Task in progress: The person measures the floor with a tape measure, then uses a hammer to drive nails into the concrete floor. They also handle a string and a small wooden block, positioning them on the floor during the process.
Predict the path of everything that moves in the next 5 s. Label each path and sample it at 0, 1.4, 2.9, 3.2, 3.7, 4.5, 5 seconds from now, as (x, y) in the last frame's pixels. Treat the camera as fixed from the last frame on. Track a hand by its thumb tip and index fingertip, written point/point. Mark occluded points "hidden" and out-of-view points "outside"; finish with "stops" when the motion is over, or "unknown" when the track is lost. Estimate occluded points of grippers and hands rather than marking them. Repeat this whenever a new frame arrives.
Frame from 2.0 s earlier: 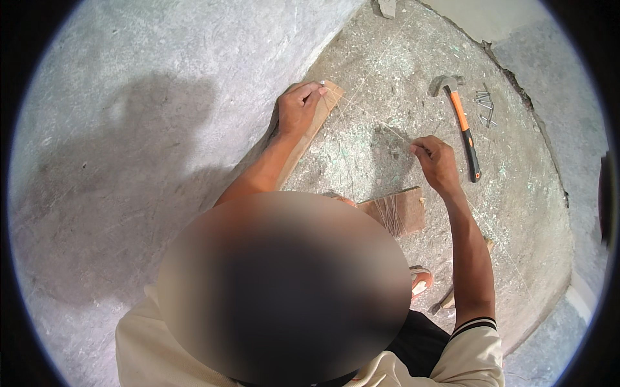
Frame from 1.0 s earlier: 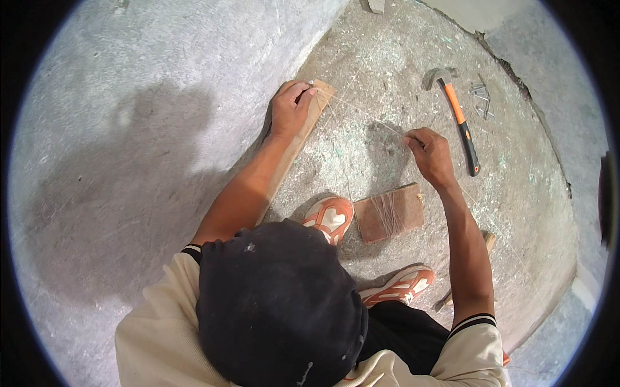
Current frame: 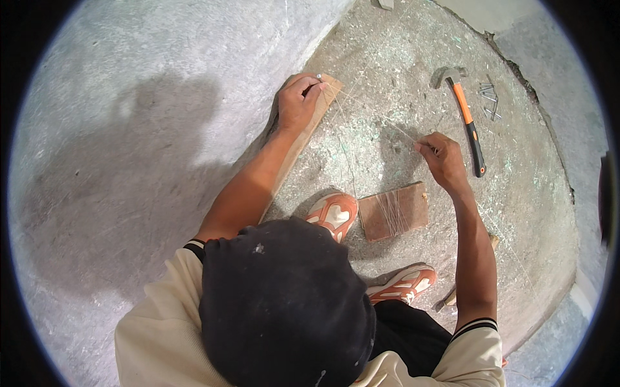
thin white string line: (376, 114) (375, 114) (377, 115) (379, 113) (487, 216) hidden hidden
left hand: (323, 85)/(320, 84) (323, 84)/(318, 82) (321, 85)/(321, 80) (321, 82)/(321, 76) (292, 85)/(294, 76) outside unknown
right hand: (419, 146)/(422, 144) (420, 145)/(423, 143) (422, 148)/(423, 142) (420, 148)/(422, 142) (413, 138)/(420, 133) outside outside

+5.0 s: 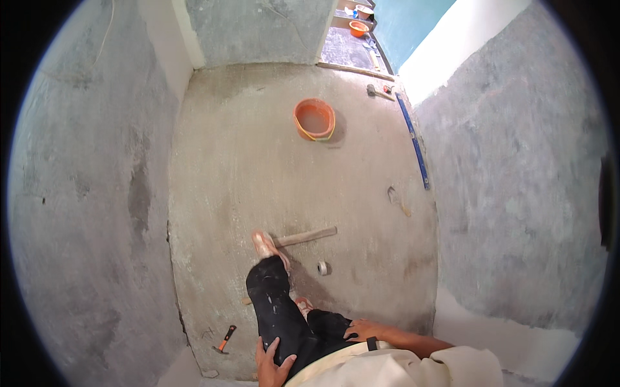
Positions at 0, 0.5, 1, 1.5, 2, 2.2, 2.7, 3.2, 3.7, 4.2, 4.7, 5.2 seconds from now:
left hand: (294, 357)/(276, 342) (227, 237)/(224, 238) (195, 132)/(193, 140) (205, 78)/(200, 83) (245, 63)/(240, 65) stops
right hand: (347, 343)/(344, 338) (310, 239)/(309, 234) (264, 103)/(265, 108) (266, 87)/(268, 89) (266, 89)/(268, 89) (245, 94)/(246, 93) (239, 96)/(239, 96) stops

